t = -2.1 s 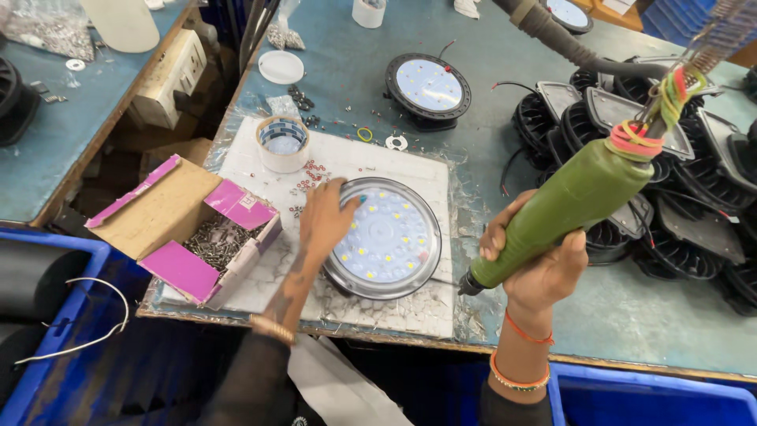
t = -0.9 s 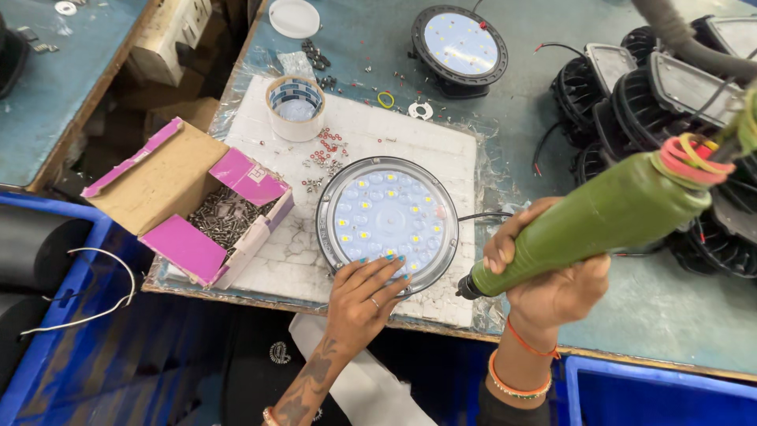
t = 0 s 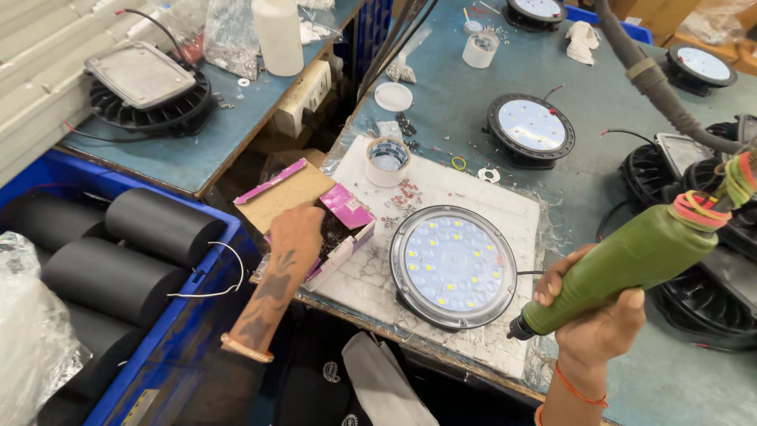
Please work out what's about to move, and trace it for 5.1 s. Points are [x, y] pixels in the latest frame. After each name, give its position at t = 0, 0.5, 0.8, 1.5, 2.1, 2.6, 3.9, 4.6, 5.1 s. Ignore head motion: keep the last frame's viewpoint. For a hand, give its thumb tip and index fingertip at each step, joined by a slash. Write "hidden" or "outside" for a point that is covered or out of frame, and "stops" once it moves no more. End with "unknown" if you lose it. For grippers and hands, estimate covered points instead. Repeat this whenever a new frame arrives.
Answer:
green electric screwdriver: [615, 265] [614, 267] [613, 264] [602, 261] [640, 253] [608, 250] [598, 258] [574, 261] [573, 269]
left hand: [312, 224]/[319, 221] [325, 227]/[328, 224] [328, 228]/[329, 227] [327, 229]/[329, 224] [458, 330]/[457, 307] [468, 332]/[473, 320] [469, 328]/[470, 312] [461, 341]/[462, 289] [465, 345]/[455, 297]
right hand: [645, 301]/[578, 271] [643, 297]/[577, 267] [642, 296]/[576, 267] [627, 289]/[565, 264] [676, 290]/[568, 261] [641, 283]/[550, 254] [623, 295]/[545, 259] [586, 294]/[532, 252] [585, 300]/[529, 261]

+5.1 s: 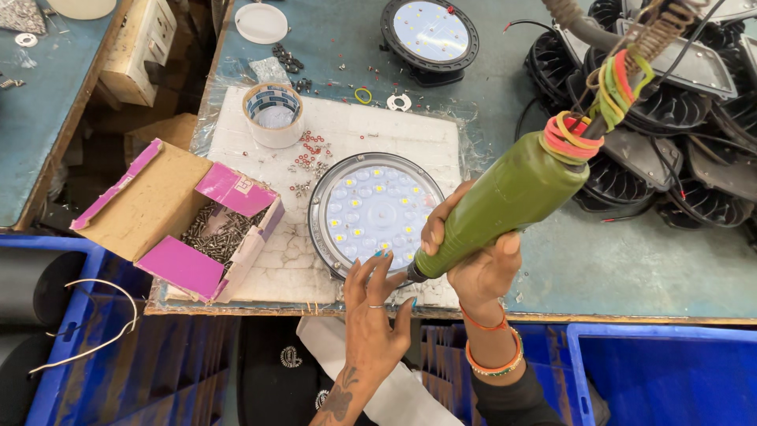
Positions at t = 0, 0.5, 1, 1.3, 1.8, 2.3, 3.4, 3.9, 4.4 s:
green electric screwdriver: [502, 202] [494, 200] [488, 204] [488, 205] [500, 216] [484, 211] [574, 167] [606, 90] outside
left hand: [410, 298]/[387, 255] [411, 301]/[381, 260] [406, 287]/[389, 249] [407, 287]/[391, 249] [400, 293]/[402, 234] [409, 285]/[399, 231] [439, 308]/[434, 252] [330, 230]/[308, 207] [317, 222]/[328, 209]
right hand: [519, 237]/[456, 202] [505, 239]/[449, 199] [500, 243]/[441, 209] [503, 241]/[442, 212] [511, 239]/[452, 213] [500, 252]/[446, 209] [614, 201]/[547, 163] [637, 153]/[577, 103] [454, 184]/[452, 180]

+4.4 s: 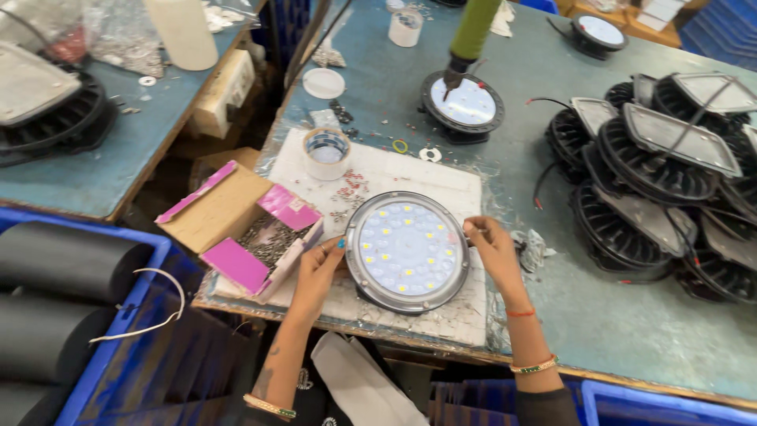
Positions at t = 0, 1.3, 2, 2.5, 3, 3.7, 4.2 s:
round LED light fixture with clear lens cover: [407, 250] [401, 248] [410, 246] [410, 246] [413, 246] [412, 249] [548, 346]
left hand: [343, 246]/[354, 237] [332, 251]/[337, 248] [293, 333]/[298, 321] [308, 344]/[310, 338] [302, 329]/[301, 321] [299, 339]/[305, 331] [258, 325]/[257, 317]
right hand: [467, 226]/[466, 223] [452, 266]/[467, 226] [430, 266]/[455, 217] [429, 267]/[454, 219] [431, 267]/[459, 220] [431, 267]/[461, 222] [550, 371]/[606, 346]

